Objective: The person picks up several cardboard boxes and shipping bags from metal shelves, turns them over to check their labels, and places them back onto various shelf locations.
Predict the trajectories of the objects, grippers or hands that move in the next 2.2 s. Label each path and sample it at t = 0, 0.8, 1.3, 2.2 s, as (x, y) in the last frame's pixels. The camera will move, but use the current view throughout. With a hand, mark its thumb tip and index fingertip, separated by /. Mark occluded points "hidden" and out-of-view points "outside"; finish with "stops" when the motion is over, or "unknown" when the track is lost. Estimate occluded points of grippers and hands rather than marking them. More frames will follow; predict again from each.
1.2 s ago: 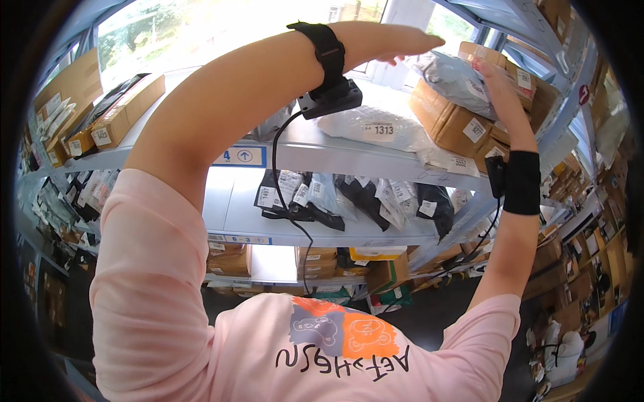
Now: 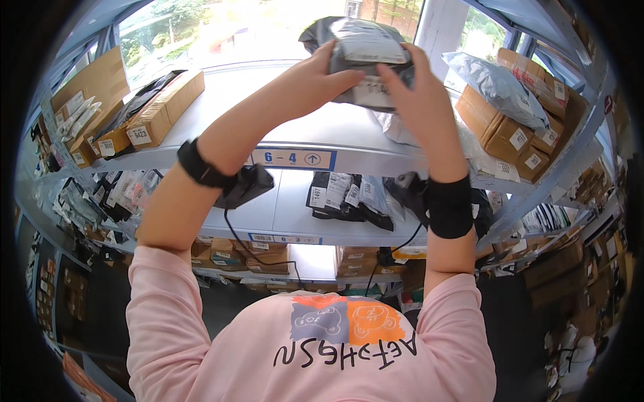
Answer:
dark gray shipping bag with white labels: (362, 58) (460, 96) (445, 110) (445, 110)
left hand: (355, 78)/(332, 53) (469, 119)/(438, 89) (424, 191)/(430, 148) (65, 214)/(56, 201)
right hand: (372, 76)/(398, 51) (484, 125)/(496, 110) (456, 164)/(477, 132) (95, 220)/(77, 197)

